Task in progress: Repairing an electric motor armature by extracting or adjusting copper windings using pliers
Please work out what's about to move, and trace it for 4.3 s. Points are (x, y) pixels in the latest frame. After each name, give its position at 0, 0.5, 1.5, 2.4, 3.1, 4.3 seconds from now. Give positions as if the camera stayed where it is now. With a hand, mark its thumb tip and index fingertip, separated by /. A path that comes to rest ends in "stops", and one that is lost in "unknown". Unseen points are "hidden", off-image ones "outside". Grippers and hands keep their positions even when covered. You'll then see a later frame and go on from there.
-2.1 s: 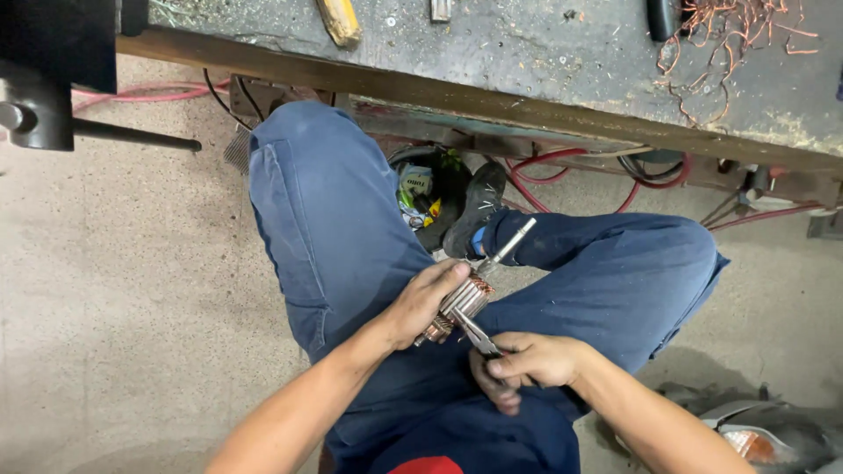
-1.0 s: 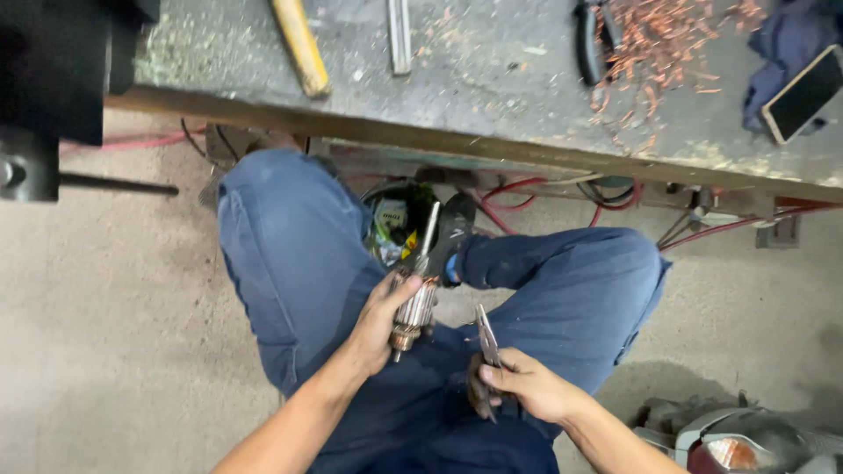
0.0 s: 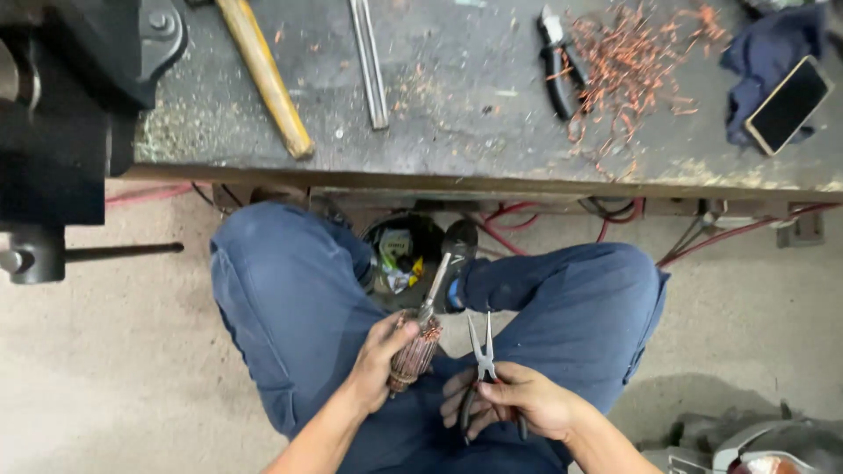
motor armature with copper windings: (415, 349) (419, 362) (424, 369) (432, 379) (429, 385) (431, 363)
needle-nose pliers: (486, 371) (465, 409) (465, 410) (468, 422) (474, 418) (458, 395)
left hand: (412, 326)/(428, 323) (417, 333)/(441, 335) (425, 344)/(444, 348) (431, 351)/(447, 357) (429, 350)/(448, 363) (436, 351)/(441, 341)
right hand: (480, 383)/(452, 391) (466, 427)/(441, 452) (461, 430)/(457, 454) (480, 442)/(463, 438) (484, 446)/(447, 437) (483, 406)/(482, 396)

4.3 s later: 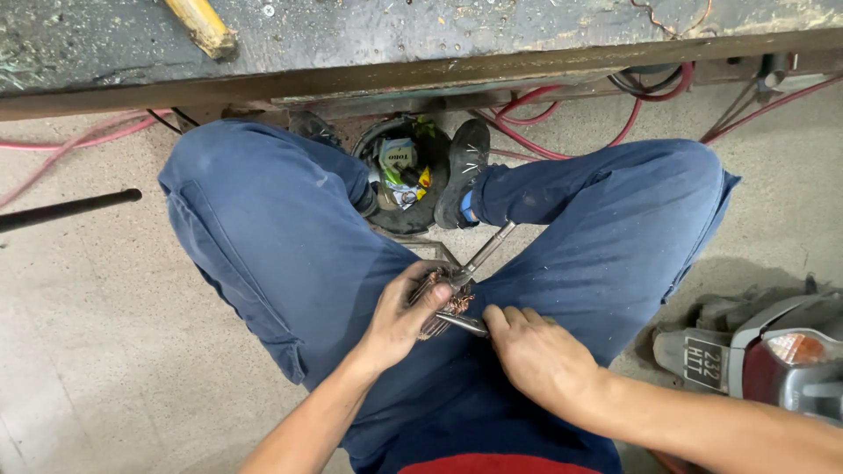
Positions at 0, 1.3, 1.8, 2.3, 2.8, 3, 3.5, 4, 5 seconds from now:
motor armature with copper windings: (443, 300) (442, 300) (448, 305) (437, 337) (434, 303) (436, 319) (432, 313) (435, 320) (434, 313)
needle-nose pliers: (474, 327) (483, 325) (496, 350) (485, 370) (473, 325) (489, 360) (473, 344) (470, 353) (462, 353)
left hand: (448, 289)/(453, 273) (442, 288)/(448, 268) (448, 290)/(456, 273) (452, 326)/(457, 311) (434, 272)/(444, 262) (445, 302)/(455, 280) (439, 285)/(451, 276) (444, 294)/(457, 282) (437, 285)/(452, 277)
right hand: (501, 337)/(500, 326) (499, 338)/(495, 328) (501, 393)/(508, 396) (495, 390)/(480, 414) (486, 345)/(487, 332) (503, 407)/(528, 394) (466, 361)/(489, 375) (484, 376)/(467, 391) (469, 337)/(471, 386)

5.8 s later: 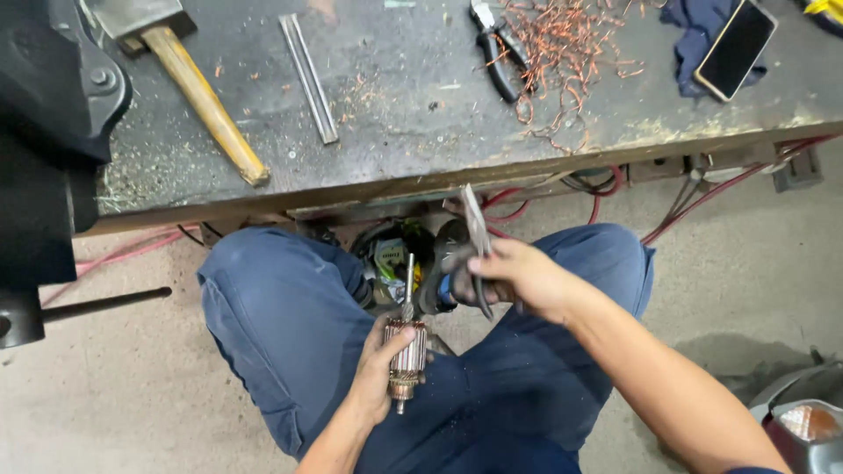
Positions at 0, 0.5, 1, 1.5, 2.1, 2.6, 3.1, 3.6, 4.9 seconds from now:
motor armature with copper windings: (407, 348) (409, 370) (412, 374) (408, 374) (411, 380) (415, 385) (423, 387) (428, 390) (411, 381)
needle-nose pliers: (481, 246) (478, 323) (470, 415) (481, 437) (481, 438) (482, 428) (486, 444) (467, 442) (463, 458)
left hand: (408, 334)/(409, 313) (391, 343)/(410, 323) (402, 360)/(429, 331) (420, 398)/(414, 349) (427, 408)/(412, 359) (442, 412)/(407, 367) (453, 419)/(411, 373) (436, 411)/(420, 382) (406, 422)/(413, 360)
right hand: (473, 265)/(453, 264) (476, 352)/(456, 358) (484, 441)/(467, 469) (500, 464)/outside (498, 459)/outside (487, 429)/(496, 460) (487, 451)/outside (465, 433)/(469, 468) outside

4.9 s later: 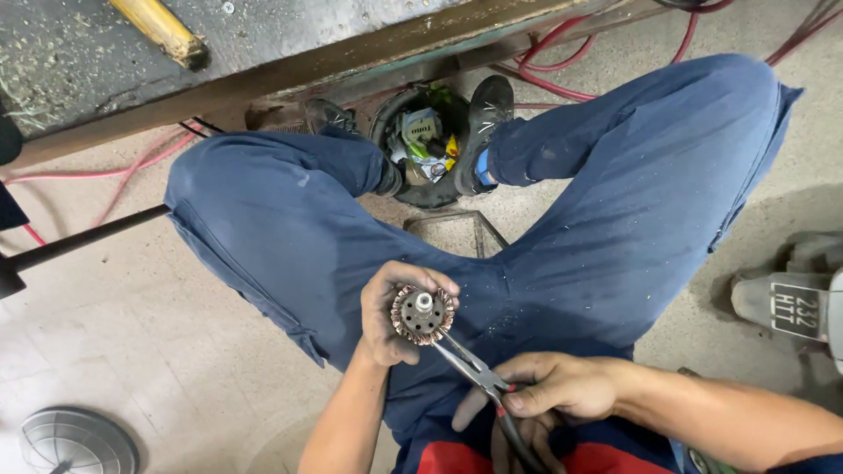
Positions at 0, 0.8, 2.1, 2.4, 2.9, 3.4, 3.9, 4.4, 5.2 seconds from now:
motor armature with copper windings: (423, 313) (435, 322) (449, 323) (435, 310) (423, 307) (454, 316) (469, 313) (460, 311) (431, 295)
needle-nose pliers: (491, 384) (507, 390) (507, 392) (515, 376) (498, 341) (523, 341) (526, 328) (519, 318) (485, 315)
left hand: (415, 365)/(427, 285) (461, 376)/(437, 298) (484, 350)/(449, 308) (461, 363)/(427, 287) (460, 352)/(420, 275) (496, 327)/(448, 289) (511, 319)/(470, 287) (498, 317)/(463, 287) (472, 335)/(426, 266)
right hand: (509, 409)/(470, 417) (532, 407)/(503, 441) (514, 378)/(503, 401) (526, 399)/(487, 413) (515, 370)/(488, 338) (547, 367)/(518, 330) (548, 354)/(539, 335) (534, 340)/(552, 350) (506, 328)/(495, 305)

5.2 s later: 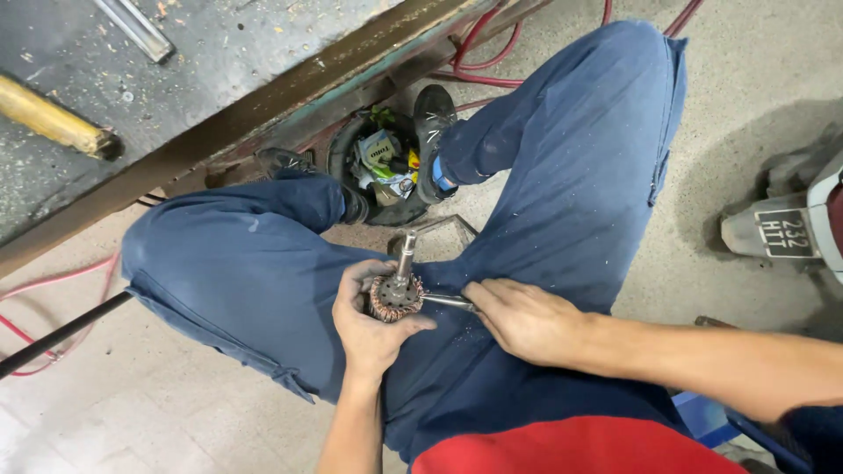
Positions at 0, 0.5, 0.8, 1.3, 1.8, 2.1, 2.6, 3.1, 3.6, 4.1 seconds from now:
motor armature with copper windings: (396, 296) (384, 299) (384, 315) (402, 341) (394, 344) (398, 347) (397, 356) (400, 356) (395, 315) (394, 330)
needle-nose pliers: (458, 303) (476, 319) (469, 387) (459, 383) (453, 383) (450, 389) (466, 381) (460, 380) (455, 339) (462, 352)
left hand: (442, 324)/(387, 271) (367, 310)/(383, 260) (359, 330)/(394, 274) (384, 365)/(428, 309) (372, 358)/(425, 313) (378, 361)/(433, 317) (379, 370)/(431, 332) (382, 369)/(436, 333) (398, 320)/(404, 280) (377, 335)/(420, 295)
right hand: (480, 310)/(467, 291) (478, 339)/(466, 347) (485, 432)/(421, 388) (466, 401)/(432, 406) (454, 405)/(416, 397) (460, 412)/(423, 413) (484, 402)/(457, 405) (482, 398)/(456, 398) (470, 351)/(473, 340) (483, 374)/(474, 364)

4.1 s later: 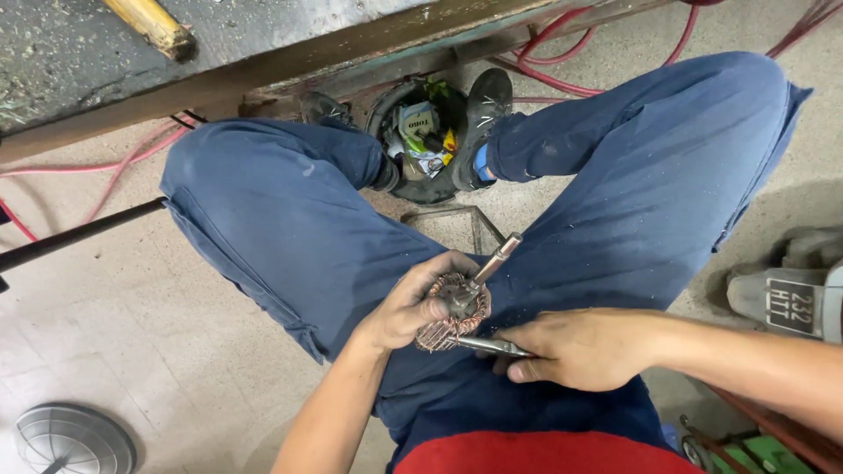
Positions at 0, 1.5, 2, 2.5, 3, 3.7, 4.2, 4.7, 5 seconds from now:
motor armature with copper windings: (453, 309) (452, 310) (448, 295) (452, 304) (443, 280) (450, 295) (451, 294) (440, 271) (452, 297)
needle-nose pliers: (501, 348) (500, 332) (484, 323) (505, 314) (486, 285) (495, 316) (496, 320) (477, 293) (489, 335)
left hand: (445, 310)/(480, 281) (449, 297)/(479, 279) (460, 297)/(451, 242) (438, 278)/(480, 266) (430, 243)/(436, 235) (437, 267)/(460, 251) (444, 262)/(471, 236) (421, 236)/(440, 236) (441, 266)/(469, 241)
right hand: (521, 374)/(507, 362) (507, 355)/(529, 369) (510, 336)/(507, 309) (502, 356)/(536, 345) (510, 310)/(514, 299) (491, 329)/(500, 332) (501, 350)/(513, 365) (499, 304)/(493, 279) (497, 363)/(508, 386)

